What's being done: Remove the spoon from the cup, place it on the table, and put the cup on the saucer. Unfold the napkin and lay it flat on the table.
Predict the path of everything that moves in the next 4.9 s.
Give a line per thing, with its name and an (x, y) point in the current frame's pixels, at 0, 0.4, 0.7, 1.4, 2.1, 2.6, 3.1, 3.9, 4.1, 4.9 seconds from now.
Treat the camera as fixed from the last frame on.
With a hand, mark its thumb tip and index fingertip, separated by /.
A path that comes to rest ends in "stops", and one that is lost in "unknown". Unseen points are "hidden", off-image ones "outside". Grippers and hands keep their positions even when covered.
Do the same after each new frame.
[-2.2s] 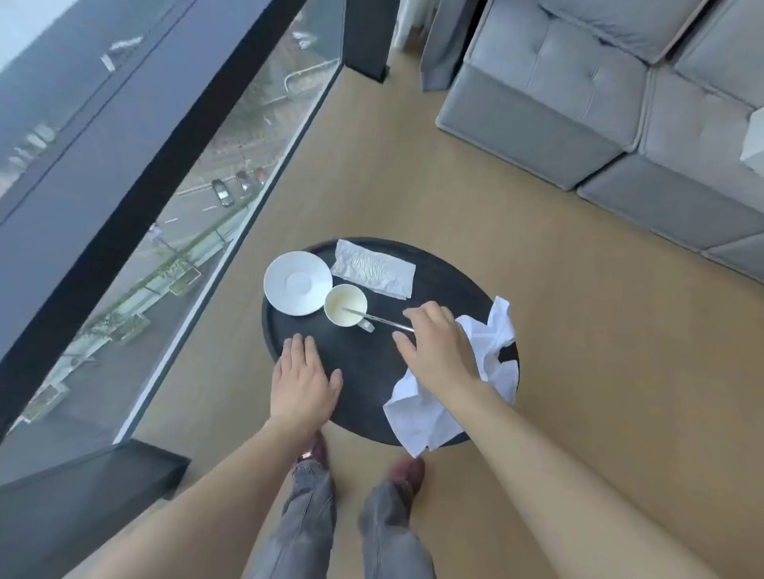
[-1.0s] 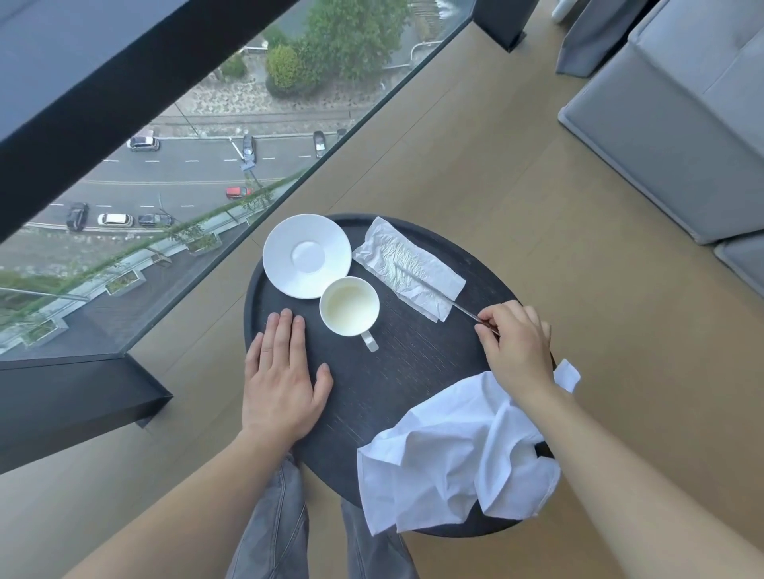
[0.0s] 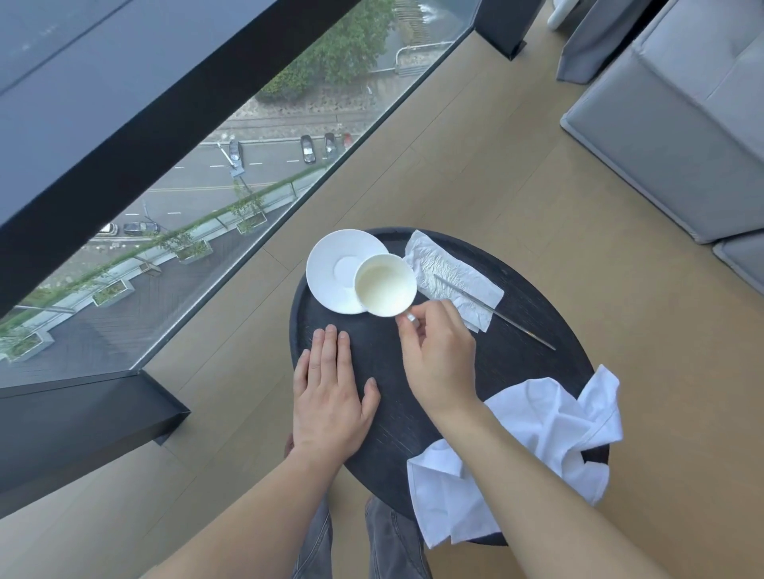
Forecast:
white cup: (386, 285) (350, 263) stops
white cloth napkin: (525, 442) (525, 442) (525, 442) (525, 442) (514, 460) (558, 493) (561, 541) (676, 544) (699, 486) (555, 499)
left hand: (364, 377)/(335, 336) (364, 377)/(335, 335) (364, 378)/(336, 336) (449, 502)/(439, 437) (456, 414)/(444, 426) (570, 484)/(552, 498) (607, 541)/(567, 537) (411, 457)/(416, 487) (416, 370)/(393, 401) outside/(309, 546)
right hand: (406, 316)/(412, 325) (373, 288)/(380, 297) (367, 291)/(377, 292) (523, 498)/(520, 504) (569, 509)/(562, 518) (532, 507)/(547, 496) (634, 540)/(610, 537) outside outside outside/(746, 577)

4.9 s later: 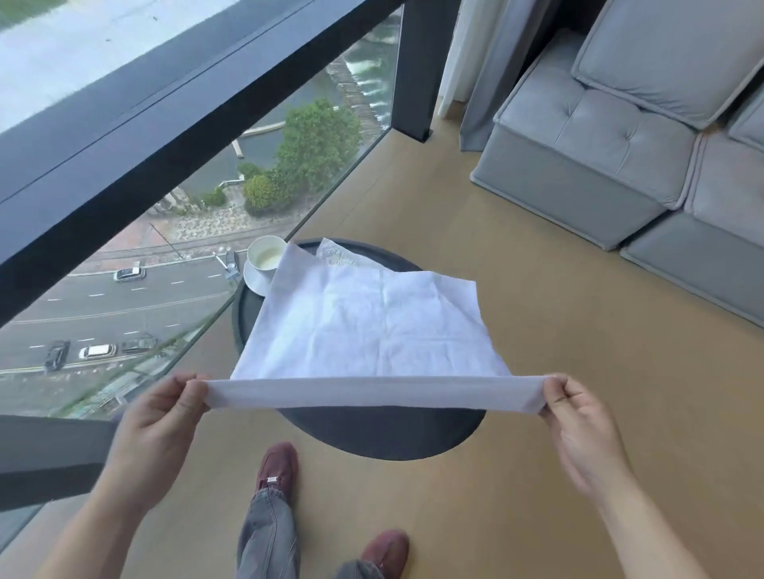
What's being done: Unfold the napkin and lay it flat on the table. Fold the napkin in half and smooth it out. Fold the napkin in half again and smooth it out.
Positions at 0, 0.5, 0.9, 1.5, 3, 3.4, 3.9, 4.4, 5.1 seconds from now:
white cloth napkin: (376, 340) (375, 370) (380, 359) (377, 358) (361, 356) (352, 363) (353, 365) (358, 366) (356, 371)
left hand: (202, 381)/(217, 388) (247, 353)/(259, 363) (264, 315)/(270, 325) (373, 365)/(360, 335) (370, 301)/(370, 305) (297, 338)/(299, 341) (334, 358)/(324, 332) (343, 365)/(323, 335) (359, 322)/(348, 320)
right hand: (549, 379)/(529, 390) (500, 346)/(492, 356) (479, 298)/(480, 316) (385, 358)/(391, 326) (379, 361)/(362, 338) (312, 420)/(309, 407) (373, 362)/(372, 333) (381, 361)/(402, 327) (392, 327)/(399, 323)

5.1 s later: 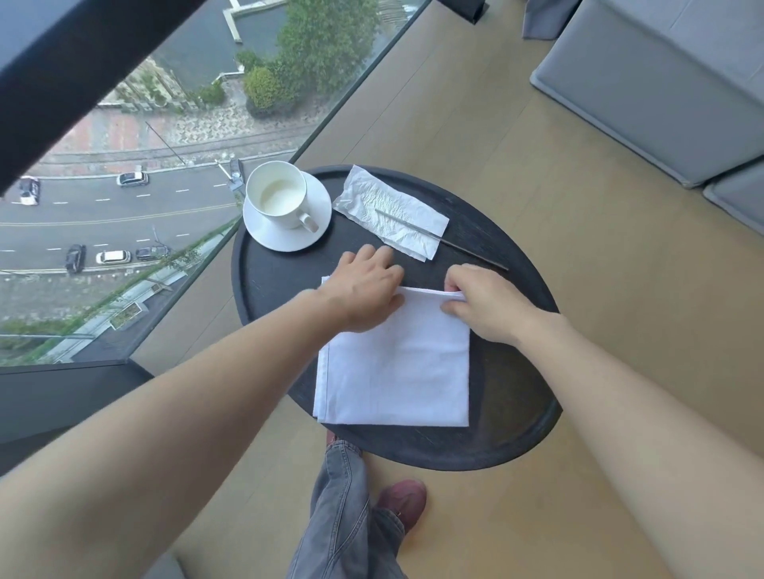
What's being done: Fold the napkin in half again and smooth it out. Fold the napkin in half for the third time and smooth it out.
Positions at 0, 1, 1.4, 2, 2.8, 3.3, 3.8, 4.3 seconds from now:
white cloth napkin: (394, 355) (390, 366) (390, 353) (393, 355) (415, 358) (406, 366) (387, 367) (400, 362)
left hand: (400, 293)/(385, 288) (324, 364)/(325, 368) (325, 322)/(321, 332) (381, 375)/(363, 325) (406, 384)/(396, 331) (377, 377)/(366, 326) (358, 379)/(350, 326) (389, 379)/(377, 330)
right hand: (446, 303)/(457, 299) (462, 369)/(461, 379) (453, 325)/(463, 335) (418, 371)/(435, 326) (471, 370)/(476, 358) (455, 379)/(451, 351) (408, 384)/(408, 347) (405, 378)/(424, 325)

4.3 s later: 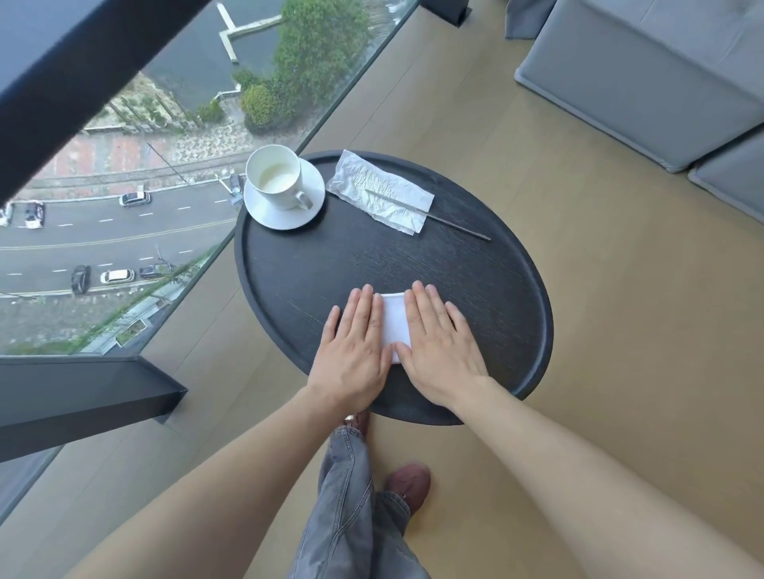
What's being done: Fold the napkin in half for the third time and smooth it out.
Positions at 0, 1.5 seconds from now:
white cloth napkin: (395, 326) (356, 242)
left hand: (385, 342)/(372, 298) (343, 267)/(348, 229)
right hand: (400, 340)/(416, 291) (357, 270)/(381, 237)

